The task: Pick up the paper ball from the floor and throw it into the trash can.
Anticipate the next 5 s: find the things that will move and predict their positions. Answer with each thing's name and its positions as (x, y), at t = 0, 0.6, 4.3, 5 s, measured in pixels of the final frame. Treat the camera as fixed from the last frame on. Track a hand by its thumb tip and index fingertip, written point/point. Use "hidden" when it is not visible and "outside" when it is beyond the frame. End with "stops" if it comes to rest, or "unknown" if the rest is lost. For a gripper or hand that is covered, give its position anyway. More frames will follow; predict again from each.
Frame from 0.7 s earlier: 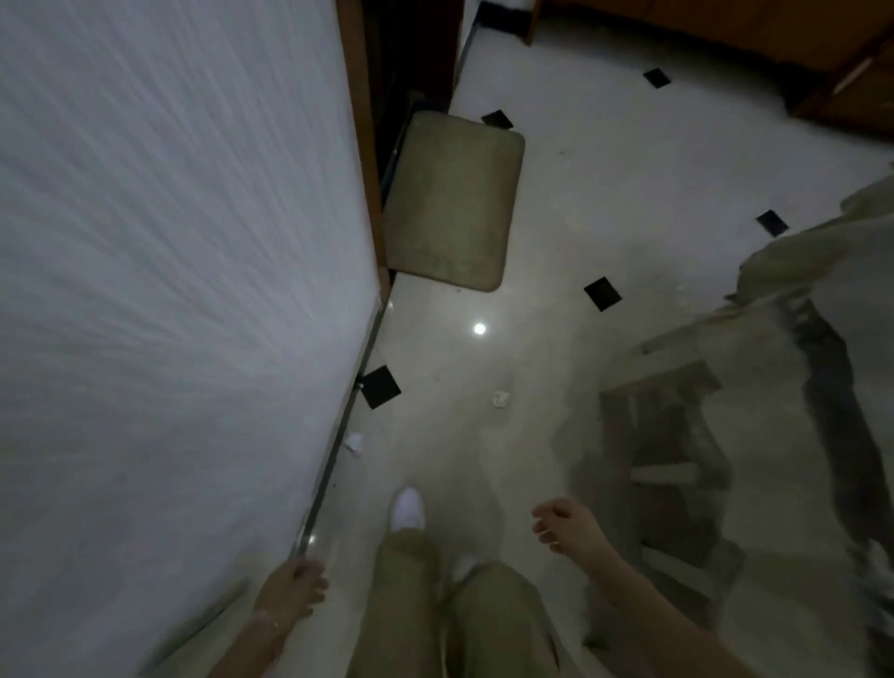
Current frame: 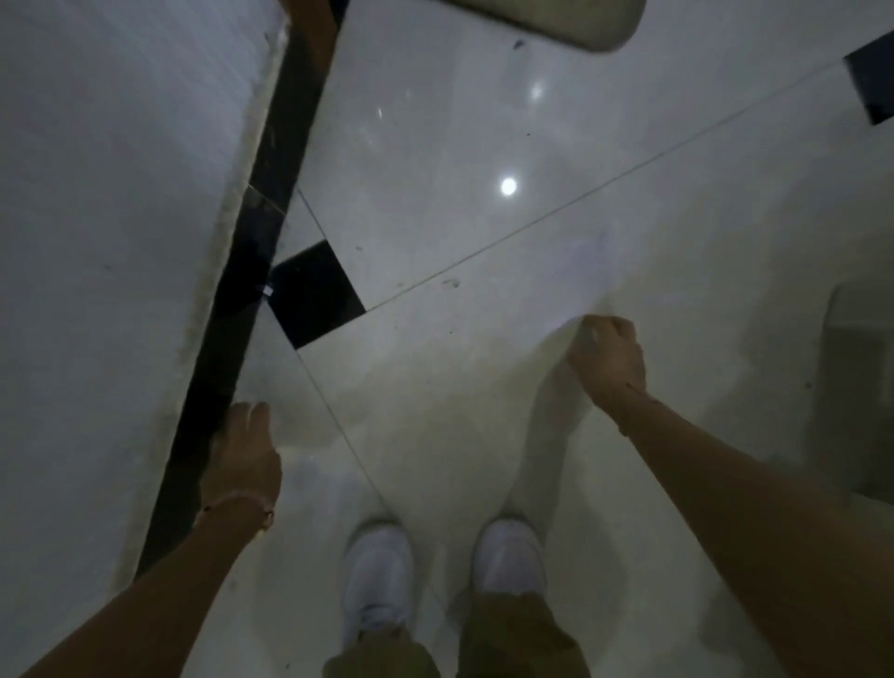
crumpled white paper ball: outside (718, 392) hidden hidden
crumpled white paper ball: outside (358, 449) hidden hidden
left hand: (253, 461)/(257, 424) (371, 452)/(392, 433) unknown
right hand: (583, 347)/(585, 324) (661, 388)/(653, 375) unknown

